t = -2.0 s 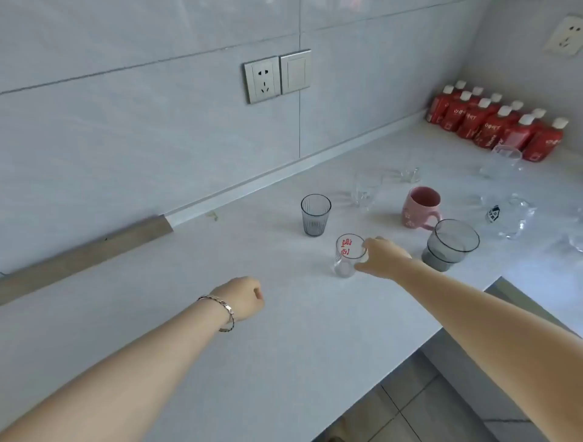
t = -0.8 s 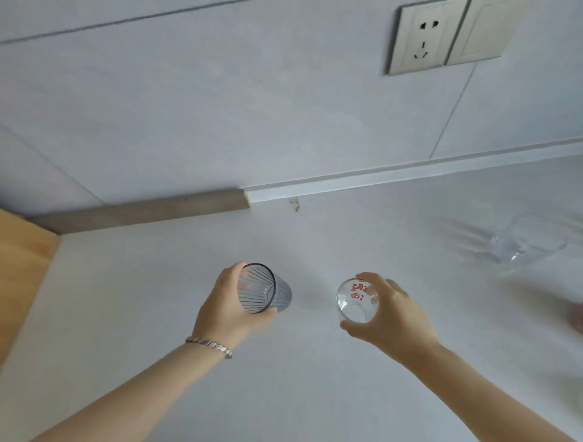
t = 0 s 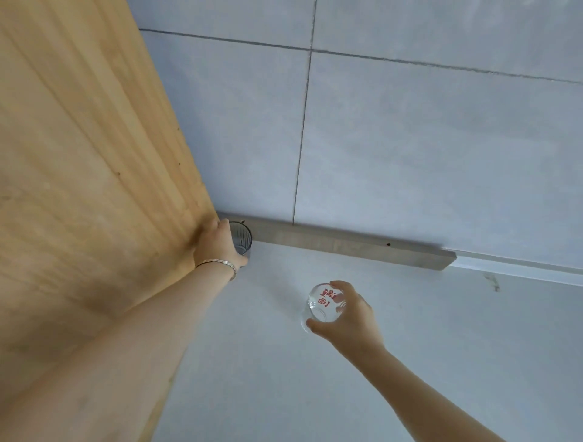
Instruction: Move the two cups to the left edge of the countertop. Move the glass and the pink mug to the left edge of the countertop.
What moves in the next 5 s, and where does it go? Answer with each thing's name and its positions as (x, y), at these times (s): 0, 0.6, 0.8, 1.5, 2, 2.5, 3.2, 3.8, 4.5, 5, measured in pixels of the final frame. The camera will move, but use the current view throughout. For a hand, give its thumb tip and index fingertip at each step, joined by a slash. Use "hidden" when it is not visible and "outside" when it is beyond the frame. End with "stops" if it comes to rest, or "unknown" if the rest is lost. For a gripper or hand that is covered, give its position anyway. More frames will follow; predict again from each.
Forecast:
clear glass with red print: (323, 305) (271, 236) (269, 239) hidden hidden hidden (258, 235) stops
clear faceted glass mug: outside outside outside outside outside outside outside (325, 280) (307, 249) (310, 248)
pink mug: outside outside outside outside outside outside outside (416, 335) (346, 265) (343, 254)
left hand: (245, 259)/(226, 228) (242, 243)/(234, 209) (240, 241)/(235, 202) (489, 391)/(476, 379) outside outside outside (345, 304)/(328, 256) (312, 278)/(294, 241) (312, 283)/(294, 241)
right hand: (307, 321)/(326, 283) (260, 243)/(281, 216) (270, 261)/(283, 233) outside outside outside outside (412, 351)/(423, 295) (335, 269)/(352, 248) (334, 262)/(357, 244)

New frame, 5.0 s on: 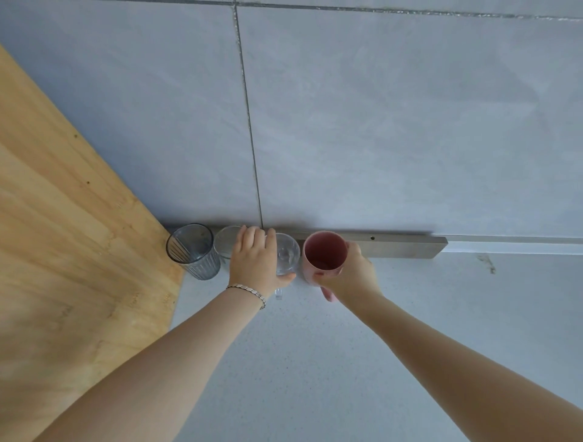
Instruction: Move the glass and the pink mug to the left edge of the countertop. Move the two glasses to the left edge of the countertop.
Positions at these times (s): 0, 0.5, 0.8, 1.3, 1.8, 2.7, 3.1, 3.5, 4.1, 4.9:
wide smoky glass with dark rim: outside outside outside outside outside outside outside outside (533, 361) (540, 382)
glass jar mug with black label: outside outside outside outside outside outside outside (512, 397) (391, 260) (386, 268)
left hand: (291, 297)/(265, 251) (303, 309)/(298, 277) (426, 370)/(434, 389) outside outside outside outside (558, 419)/(518, 379) (405, 263)/(382, 239) (388, 290)/(379, 258)
right hand: (313, 272)/(338, 246) (344, 308)/(352, 285) (510, 413)/(495, 382) outside outside outside outside outside (520, 382)/(525, 308) (527, 411)/(517, 318)

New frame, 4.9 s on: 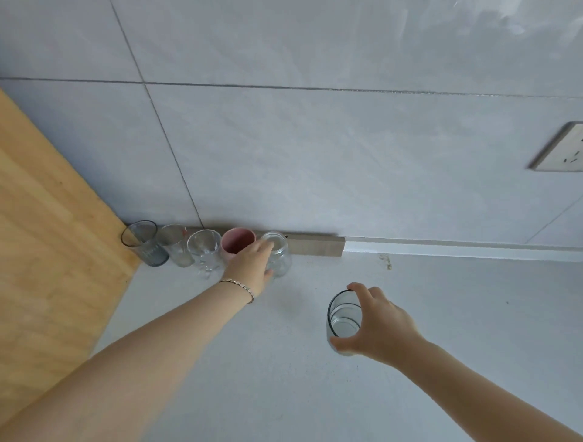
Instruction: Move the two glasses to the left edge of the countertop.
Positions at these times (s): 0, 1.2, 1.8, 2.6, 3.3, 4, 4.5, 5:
wide smoky glass with dark rim: (345, 321) (133, 278) (123, 271) stops
left hand: (270, 267)/(270, 245) (100, 364)/(108, 365) (127, 358)/(120, 365) outside outside outside outside outside
right hand: (326, 337)/(344, 281) (91, 294)/(154, 263) (140, 319)/(156, 301) outside outside outside outside outside

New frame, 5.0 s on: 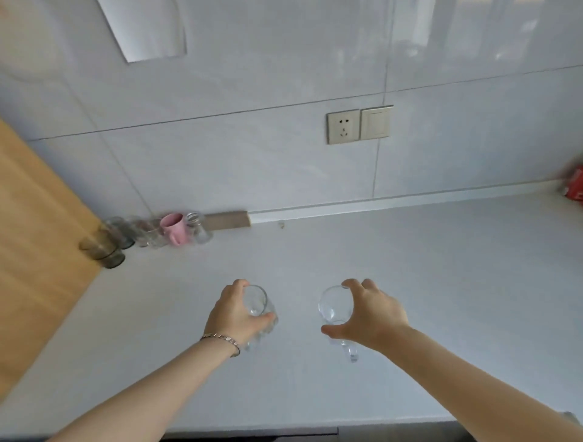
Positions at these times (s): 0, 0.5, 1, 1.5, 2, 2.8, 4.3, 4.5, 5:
clear glass mug: (256, 305) (122, 275) (126, 245) (130, 245) (128, 246) stops
clear glass mug: (337, 310) (185, 264) (164, 264) (147, 259) (154, 255) (153, 247) hidden hidden hidden
left hand: (276, 313)/(252, 282) (131, 277)/(118, 261) (134, 248)/(122, 238) (134, 256)/(123, 240) (139, 249)/(132, 233) (138, 231)/(149, 216) outside outside outside
right hand: (319, 326)/(338, 281) (156, 272)/(182, 244) (137, 269)/(160, 245) (125, 261)/(150, 243) (133, 255)/(160, 240) (134, 251)/(162, 234) outside outside outside

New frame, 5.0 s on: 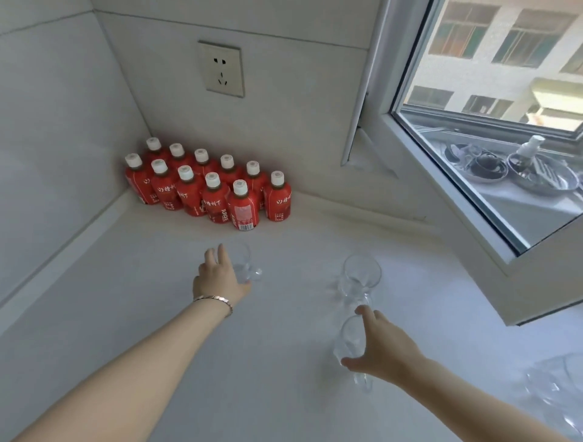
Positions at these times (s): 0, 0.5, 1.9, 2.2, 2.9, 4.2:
clear glass mug: (237, 262) (236, 311) hidden hidden hidden hidden
left hand: (254, 278)/(221, 248) (258, 323)/(225, 292) unknown
right hand: (339, 359)/(354, 308) (333, 357)/(343, 299) unknown

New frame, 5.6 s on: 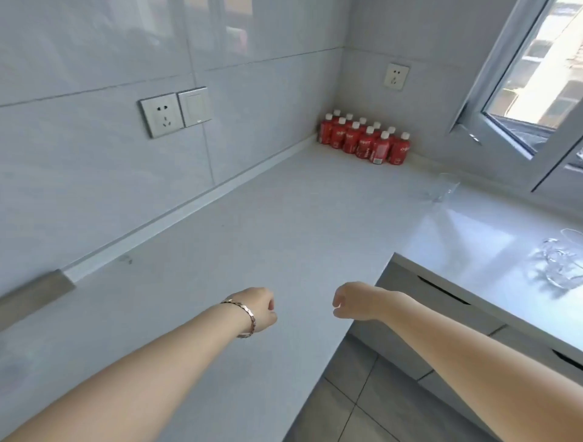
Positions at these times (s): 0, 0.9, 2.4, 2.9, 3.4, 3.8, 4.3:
clear glass mug: (444, 188) (444, 188) (465, 215) (419, 286) outside outside outside
clear patterned glass mug: (563, 248) (563, 248) (537, 232) (446, 256) (274, 425) outside outside
left hand: (272, 310)/(270, 313) (455, 189)/(447, 187) (481, 225)/(454, 202) (443, 292)/(399, 265) outside outside outside
right hand: (337, 305)/(337, 306) (526, 224)/(521, 227) (541, 231)/(534, 214) (464, 266)/(430, 239) outside/(230, 427) outside outside

